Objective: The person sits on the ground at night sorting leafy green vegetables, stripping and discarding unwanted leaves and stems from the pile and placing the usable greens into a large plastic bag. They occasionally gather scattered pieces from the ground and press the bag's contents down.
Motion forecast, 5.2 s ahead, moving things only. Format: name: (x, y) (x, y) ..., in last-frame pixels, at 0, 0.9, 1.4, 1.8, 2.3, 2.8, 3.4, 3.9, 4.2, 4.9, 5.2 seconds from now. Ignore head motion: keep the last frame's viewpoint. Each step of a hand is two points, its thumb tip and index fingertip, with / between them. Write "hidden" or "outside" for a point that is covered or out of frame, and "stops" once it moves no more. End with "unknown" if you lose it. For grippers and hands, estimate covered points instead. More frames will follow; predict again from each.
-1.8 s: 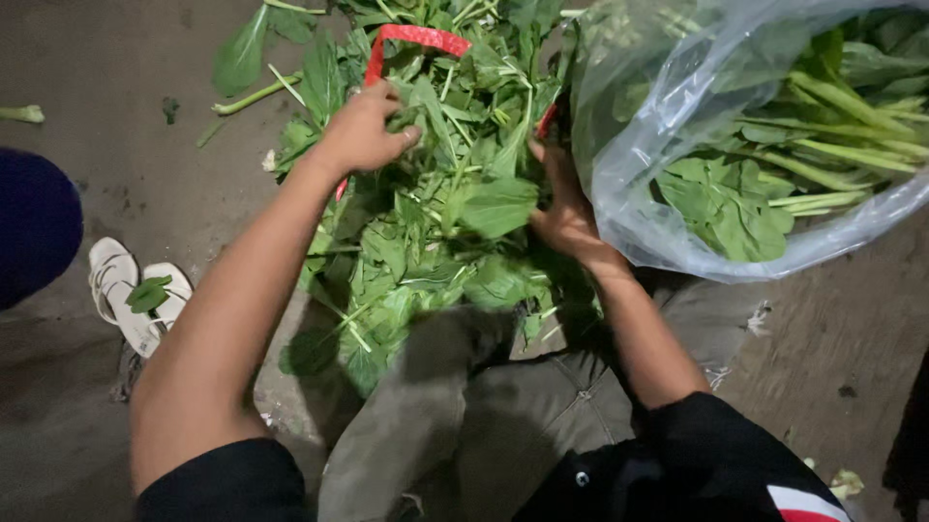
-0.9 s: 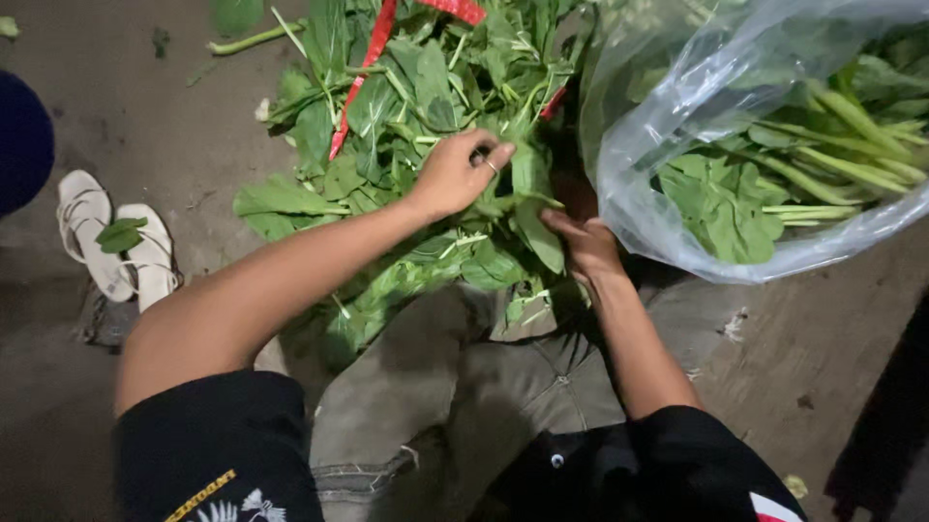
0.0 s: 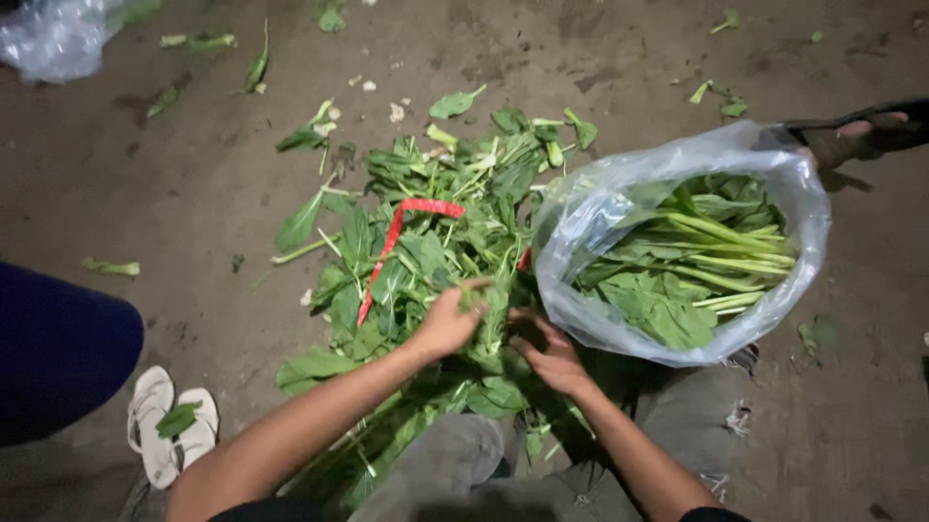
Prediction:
bunch of leafy green stalks: (492, 316) (472, 351) (454, 356) (425, 369) (364, 347) (378, 372) (352, 364) (362, 350) (378, 341) (387, 371) (419, 393)
pile of loose green leaves and stems: (428, 283) (427, 275) (427, 269) (407, 287) (394, 291) (392, 288) (396, 302) (391, 295) (402, 287) (405, 285) (395, 286)
left hand: (485, 304)/(492, 286) (504, 311)/(506, 316) (497, 311)/(491, 323) (518, 323)/(506, 319) (476, 293)/(478, 294) (502, 295)/(505, 293) (496, 306)/(497, 300) (490, 301)/(491, 295) (473, 290)/(474, 285) (492, 315)/(492, 304) (519, 346)/(523, 336)
right hand: (517, 343)/(514, 321) (492, 369)/(491, 314) (442, 377)/(424, 337) (463, 328)/(440, 300) (423, 330)/(428, 299) (473, 281)/(458, 258) (481, 280)/(481, 252) (469, 286)/(466, 258) (452, 297)/(452, 269) (486, 294)/(511, 243) (452, 318)/(442, 278)

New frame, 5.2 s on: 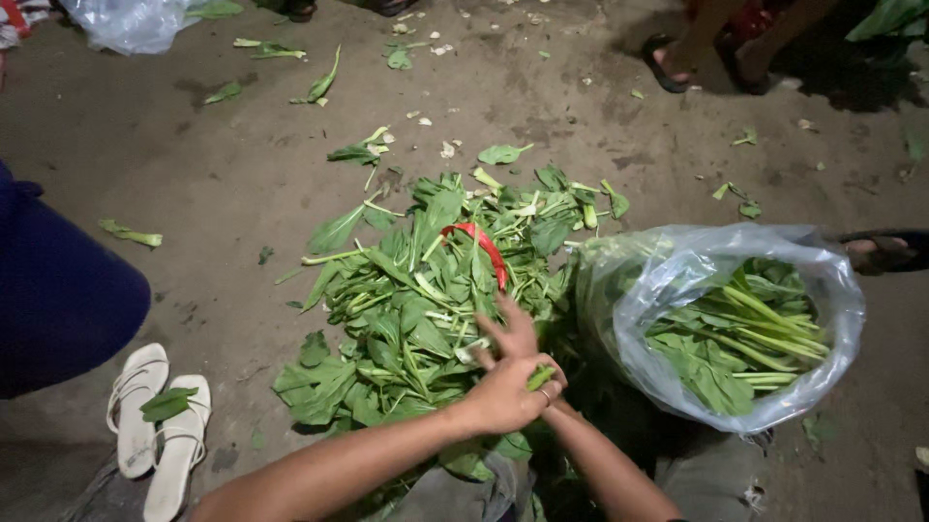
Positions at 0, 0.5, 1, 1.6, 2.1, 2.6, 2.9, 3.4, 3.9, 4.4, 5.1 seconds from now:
bunch of leafy green stalks: (523, 397) (530, 384) (536, 385) (527, 388) (408, 329) (409, 345) (433, 320) (425, 333) (427, 333) (425, 327) (398, 309)
red plastic tie strip: (483, 242) (483, 242) (483, 242) (483, 242) (483, 242) (483, 242) (483, 242) (483, 242) (483, 242) (483, 242) (450, 292)
left hand: (556, 387)/(559, 379) (563, 377)/(562, 364) (568, 378)/(568, 370) (560, 381)/(562, 374) (435, 326)/(427, 314) (425, 351)/(426, 332) (455, 298)/(447, 297) (449, 324)/(439, 301) (449, 326)/(438, 307) (446, 319)/(435, 301) (415, 292)/(401, 279)
right hand: (478, 350)/(479, 309) (483, 360)/(464, 333) (496, 360)/(490, 316) (509, 319)/(541, 282) (474, 385)/(473, 340) (488, 355)/(484, 334) (504, 326)/(506, 315) (469, 339)/(464, 288) (476, 358)/(471, 323) (491, 332)/(488, 311) (519, 320)/(518, 306)

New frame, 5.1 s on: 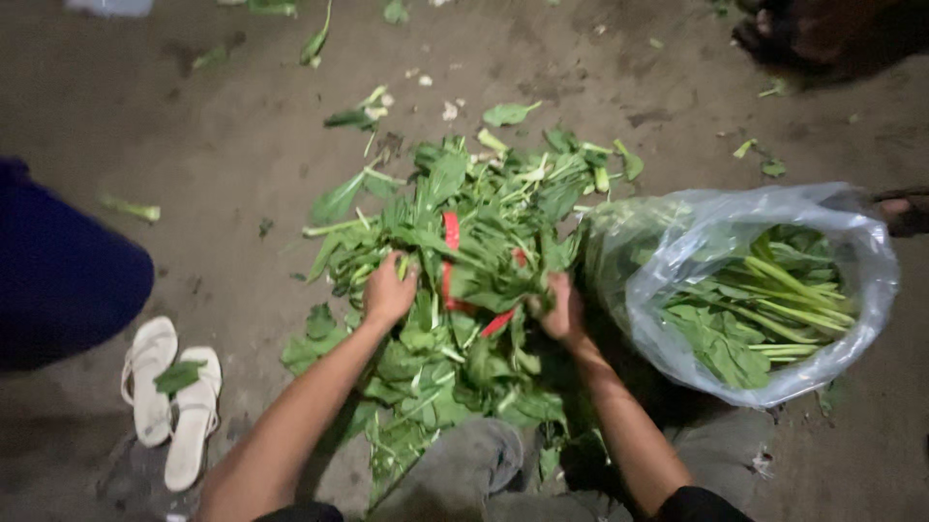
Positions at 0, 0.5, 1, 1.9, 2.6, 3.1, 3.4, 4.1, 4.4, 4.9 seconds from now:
bunch of leafy green stalks: (401, 281) (405, 300) (387, 289) (410, 295) (431, 287) (480, 334) (447, 304) (374, 241) (354, 242) (360, 246)
red plastic tie strip: (450, 268) (476, 256) (476, 256) (476, 256) (476, 256) (476, 256) (476, 256) (476, 256) (479, 230) (483, 223)
left hand: (418, 264)/(403, 251) (421, 279)/(413, 275) (414, 280)/(395, 265) (444, 291)/(435, 293) (452, 264)/(466, 266) (506, 310)/(513, 300) (465, 279)/(472, 276) (392, 210)/(388, 230) (371, 211)/(368, 235) (378, 220)/(381, 229)
right hand: (525, 291)/(524, 276) (534, 307)/(538, 279) (486, 274)/(491, 253) (516, 279)/(524, 262) (535, 301)/(534, 281) (519, 311)/(532, 295) (524, 391)/(531, 309) (462, 345)/(444, 317) (526, 279)/(532, 248) (453, 376)/(443, 308)

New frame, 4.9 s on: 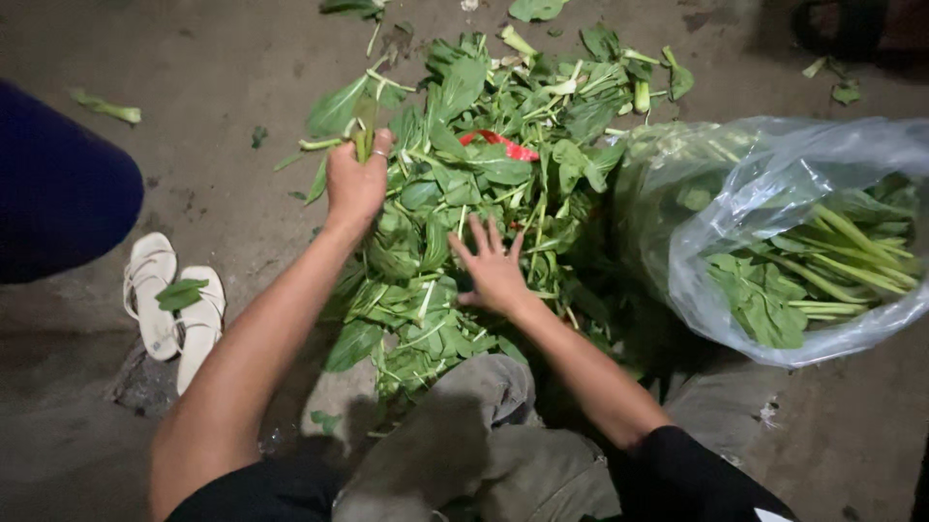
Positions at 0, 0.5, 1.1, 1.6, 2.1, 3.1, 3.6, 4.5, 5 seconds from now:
bunch of leafy green stalks: (364, 164) (358, 170) (331, 151) (374, 173) (390, 196) (418, 217) (534, 284) (424, 227) (442, 229)
pile of loose green leaves and stems: (476, 215) (476, 213) (472, 205) (478, 209) (465, 203) (483, 207) (489, 193) (480, 198) (489, 194)
left hand: (385, 135)/(388, 145) (379, 145)/(381, 154) (353, 123)/(356, 135) (397, 158)/(390, 162) (409, 183)/(408, 190) (441, 208)/(434, 213) (537, 322)/(554, 262) (463, 222)/(451, 223) (473, 226)/(469, 218)
right hand: (461, 306)/(453, 236) (438, 283)/(424, 269) (513, 218)/(524, 193) (543, 287)/(550, 256) (497, 221)/(494, 185) (578, 317)/(591, 288) (550, 301)/(563, 275) (517, 258)/(525, 251) (536, 232)/(542, 215)

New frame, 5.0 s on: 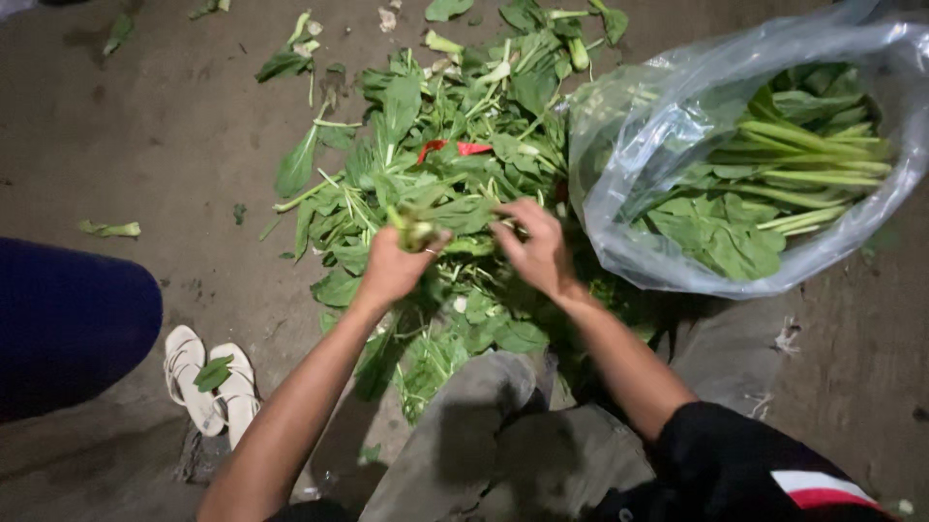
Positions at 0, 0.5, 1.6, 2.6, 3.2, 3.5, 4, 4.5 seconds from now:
bunch of leafy green stalks: (411, 249) (366, 249) (339, 278) (405, 262) (456, 261) (395, 270) (389, 258) (359, 259)
left hand: (438, 238)/(434, 231) (389, 218)/(380, 233) (353, 243)/(351, 248) (432, 248)/(428, 231) (442, 271)/(457, 234) (399, 227)/(403, 237) (392, 218)/(386, 222) (378, 236)/(375, 230)
right hand: (497, 225)/(499, 207) (516, 223)/(522, 215) (452, 229)/(439, 209) (532, 223)/(534, 196) (511, 236)/(500, 233) (521, 223)/(514, 213) (485, 267)/(473, 252) (502, 265)/(503, 237)

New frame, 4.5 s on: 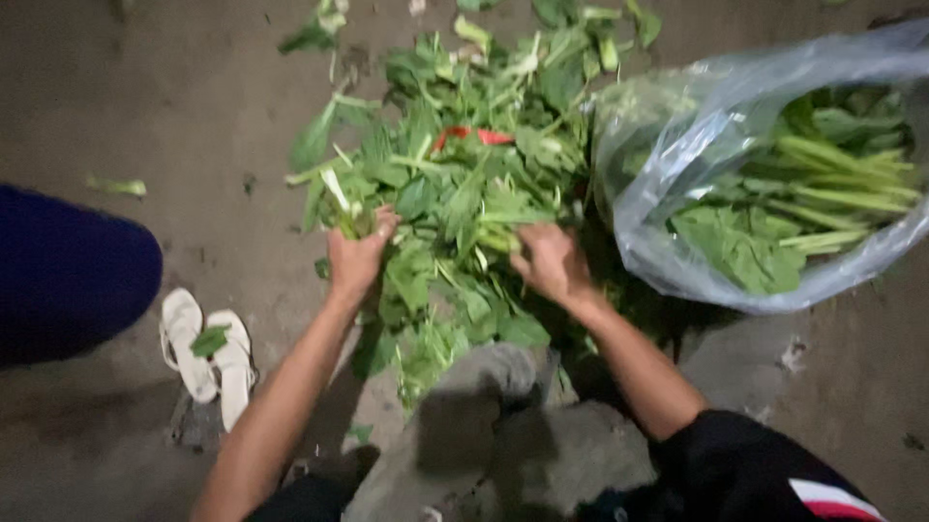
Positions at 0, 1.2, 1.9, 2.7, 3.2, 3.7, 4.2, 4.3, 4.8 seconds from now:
bunch of leafy green stalks: (369, 241) (335, 228) (363, 224) (430, 241) (445, 251) (446, 251) (447, 250) (446, 252) (448, 264)
pile of loose green leaves and stems: (467, 200) (469, 201) (470, 197) (485, 185) stops
left hand: (391, 219)/(387, 213) (339, 193)/(317, 184) (370, 193)/(359, 182) (466, 223)/(456, 187) (479, 230)/(482, 200) (473, 238)/(461, 209) (466, 241)/(462, 225) (461, 237)/(456, 223) (421, 209)/(417, 198)
right hand: (511, 260)/(515, 232) (532, 247)/(537, 221) (519, 230)/(516, 212) (447, 300)/(478, 213) (464, 290)/(489, 222) (454, 294)/(478, 219) (475, 295)/(475, 217) (480, 294)/(468, 217) (456, 303)/(451, 229)

